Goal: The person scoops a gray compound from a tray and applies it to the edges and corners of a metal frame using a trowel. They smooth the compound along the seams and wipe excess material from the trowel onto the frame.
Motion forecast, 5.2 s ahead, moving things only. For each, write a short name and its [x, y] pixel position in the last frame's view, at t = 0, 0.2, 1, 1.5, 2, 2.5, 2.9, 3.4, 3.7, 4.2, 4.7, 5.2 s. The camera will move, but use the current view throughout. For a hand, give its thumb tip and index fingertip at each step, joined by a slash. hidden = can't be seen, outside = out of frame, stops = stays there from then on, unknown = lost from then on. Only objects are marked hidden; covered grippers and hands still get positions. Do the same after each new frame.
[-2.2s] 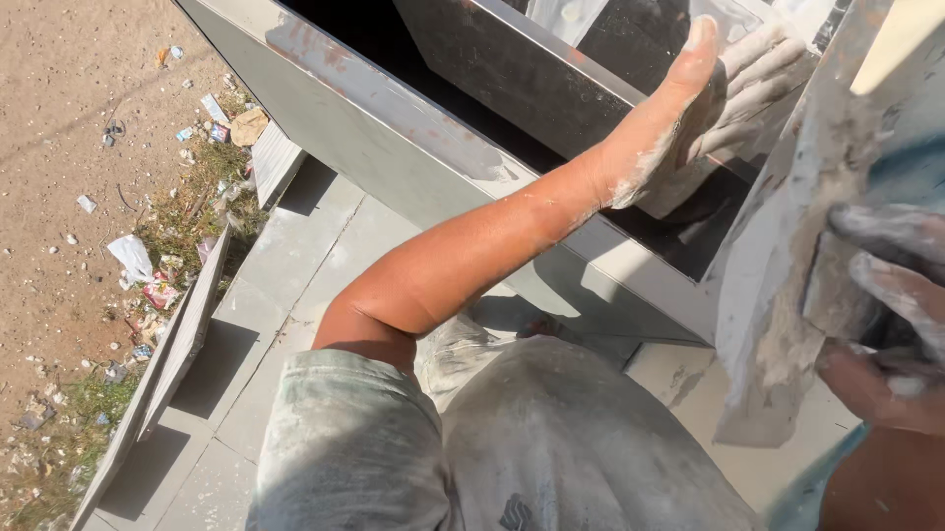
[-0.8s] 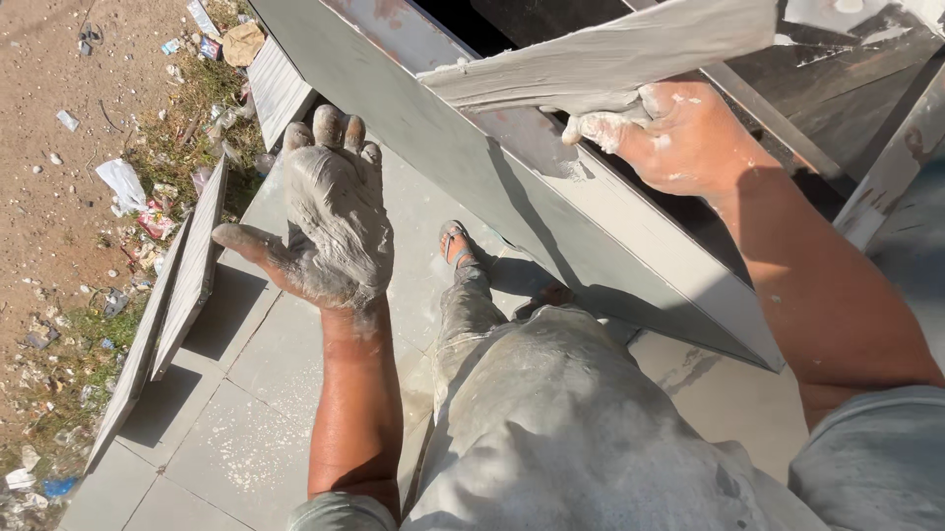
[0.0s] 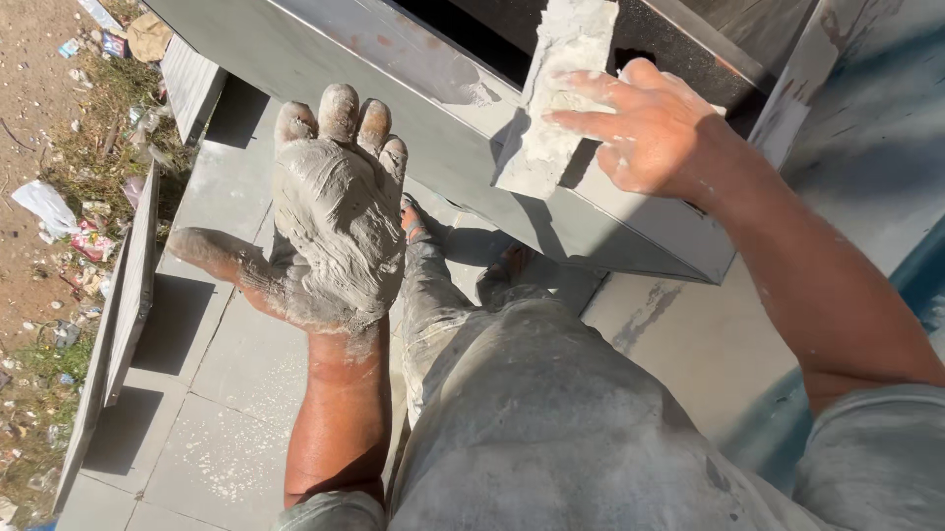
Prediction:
wide metal putty trowel: [561, 96] [417, 78] [800, 317] [793, 196] [921, 177] [827, 155] [782, 300] [428, 104] [205, 124] outside outside outside
left hand: [199, 201]/[327, 102] [201, 314]/[287, 208] [276, 141]/[413, 68] [289, 122]/[421, 87] [376, 50]/[511, 43] [337, 85]/[454, 59] outside outside outside outside outside outside
right hand: [618, 149]/[563, 124] [485, 101]/[423, 81] [835, 363]/[798, 321] [803, 247]/[797, 212] [867, 216]/[893, 187] [834, 207]/[845, 167] [782, 348]/[799, 313] [425, 186]/[431, 137] [255, 156]/[219, 120] outside outside outside

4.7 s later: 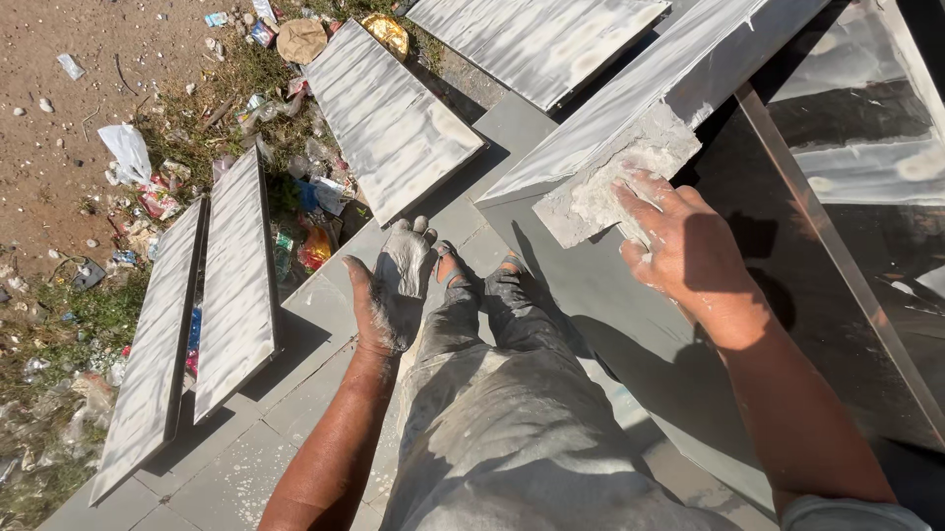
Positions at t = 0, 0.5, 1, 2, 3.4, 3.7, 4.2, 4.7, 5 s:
wide metal putty trowel: [617, 180] [633, 166] [697, 185] [718, 87] [547, 256] [595, 279] [649, 262] [646, 269] [649, 319]
left hand: [338, 253]/[405, 218] [357, 224]/[427, 187] [356, 196]/[430, 166] [398, 169]/[463, 146] [288, 78]/[385, 75] [339, 67]/[424, 81] [426, 77]/[489, 111] [435, 57]/[493, 106] [454, 45]/[513, 95]
right hand: [636, 248]/[625, 195] [652, 238]/[631, 187] [702, 226]/[683, 177] [742, 153]/[728, 104] [570, 285]/[577, 271] [579, 344]/[614, 295] [600, 285]/[633, 250] [579, 304]/[612, 265] [590, 350]/[619, 313]

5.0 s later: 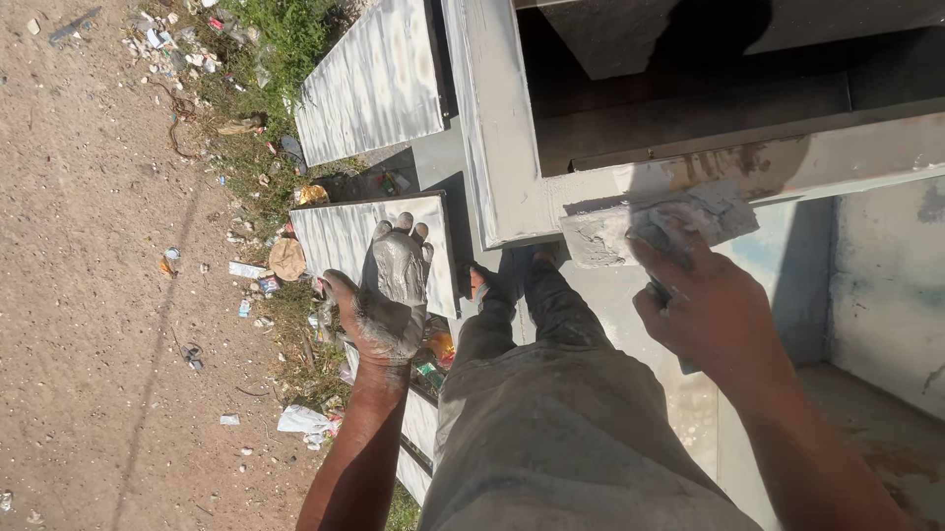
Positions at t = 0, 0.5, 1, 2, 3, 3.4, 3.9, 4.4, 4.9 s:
wide metal putty trowel: [657, 229] [717, 182] [761, 193] [811, 201] [867, 228] [917, 193] [752, 107] [522, 136] [914, 73]
left hand: [323, 274]/[388, 229] [362, 269]/[393, 232] [435, 213]/[523, 180] [546, 116]/[646, 97] [686, 81]/[750, 81] [710, 84]/[771, 83] [408, 331]/[444, 207] outside/[391, 449] [586, 368]/[576, 261]
right hand: [645, 300]/[632, 251] [701, 265]/[688, 218] [743, 270]/[739, 225] [793, 269]/[795, 217] [846, 271]/[854, 217] [892, 255]/[910, 199] [815, 160]/[760, 142] [599, 136]/[542, 160] outside/[937, 104]

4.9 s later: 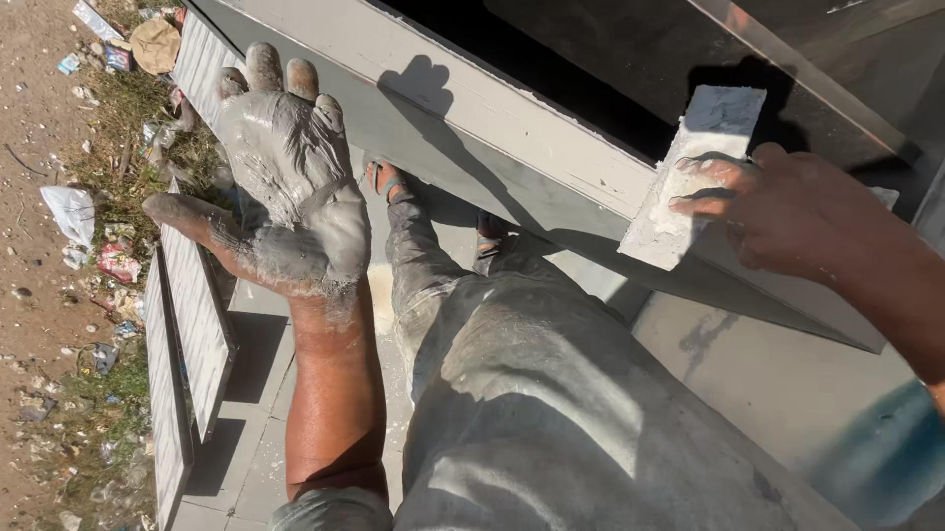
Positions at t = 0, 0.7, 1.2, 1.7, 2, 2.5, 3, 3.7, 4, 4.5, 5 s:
wide metal putty trowel: [694, 177] [874, 262] [667, 106] outside [545, 131] [682, 357] [626, 215] [661, 324] [673, 141] [397, 9] [740, 211]
left hand: [136, 206]/[223, 88] [247, 219]/[327, 118] [47, 332]/[127, 205] outside/[87, 68] outside outside outside outside [42, 251]/[184, 126] [168, 410]/[208, 301] [408, 349]/[441, 249]
right hand: [749, 238]/[693, 217] [920, 292]/[883, 239] [697, 123]/[650, 89] outside [578, 201]/[559, 195] [655, 410]/[643, 367] [577, 268]/[619, 221] [634, 368]/[672, 317] [701, 225]/[660, 183] [474, 38]/[407, 29] [798, 260]/[737, 234]

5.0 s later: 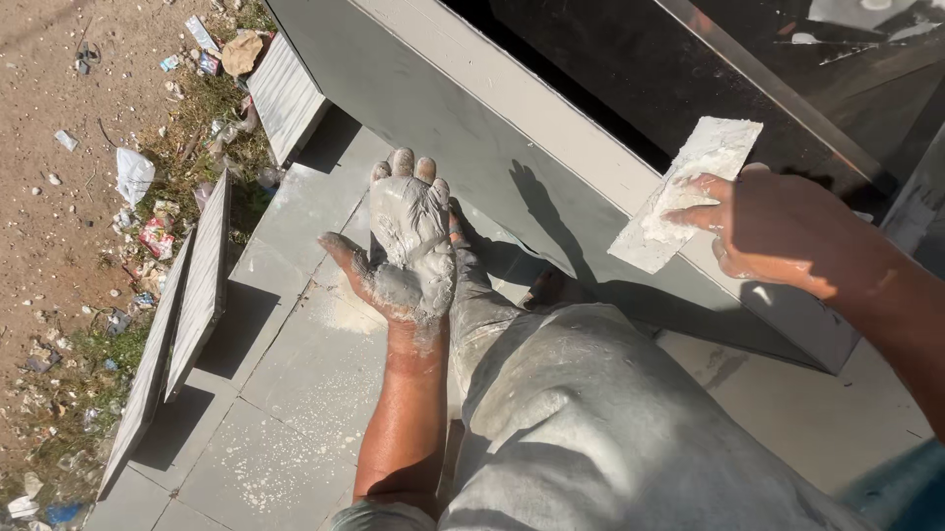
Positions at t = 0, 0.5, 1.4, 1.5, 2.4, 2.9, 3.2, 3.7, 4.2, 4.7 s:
wide metal putty trowel: [685, 195] [820, 316] [784, 242] [792, 245] [707, 184] outside outside outside outside [477, 130]
left hand: [317, 240]/[379, 170] [645, 308]/[702, 248] [662, 153]/[841, 136] [693, 152]/[860, 138] [125, 302]/[185, 197] outside/[68, 73] outside outside outside/[5, 7] outside
right hand: [738, 247]/[683, 220] [851, 389]/[831, 336] [885, 233]/[908, 229] [842, 254]/[862, 256] [757, 178]/[711, 161] outside outside outside outside [459, 188]/[471, 196]

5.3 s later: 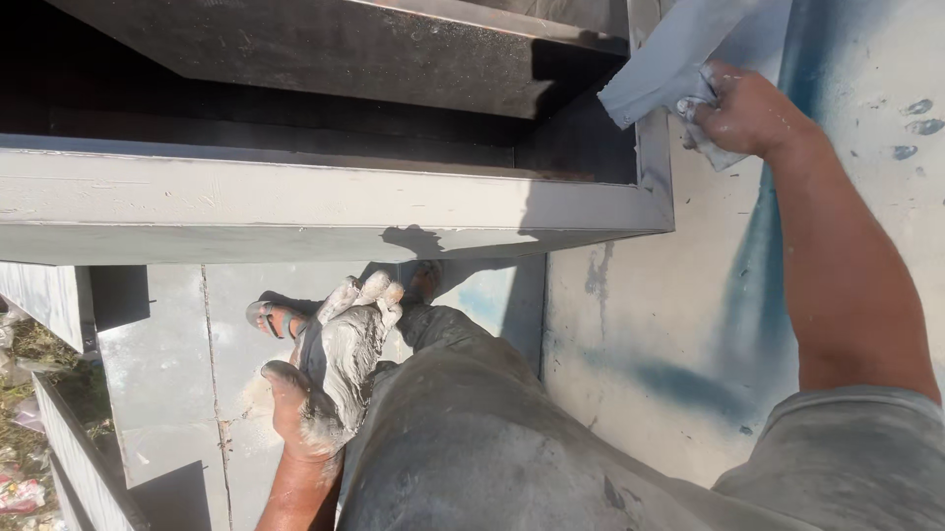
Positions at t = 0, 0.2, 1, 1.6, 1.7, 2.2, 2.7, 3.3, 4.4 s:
wide metal putty trowel: [679, 59] [714, 120] [455, 292] [403, 408] [373, 416] [266, 442] [235, 432] [232, 441] outside
left hand: [252, 366]/[338, 298] [259, 352]/[347, 271] outside/[77, 270] [329, 332]/[312, 255] [303, 355]/[283, 308] [325, 478]/[326, 474] [289, 443]/[288, 437] [278, 434]/[280, 428] outside/[175, 527]
right hand: [688, 113]/[701, 87] [720, 173]/[723, 142] [476, 347]/[443, 337] [458, 413]/[393, 410] [442, 420]/[373, 404] [349, 441]/[329, 429] [452, 319]/[444, 306] [475, 279]/[473, 270] [472, 280]/[459, 262]

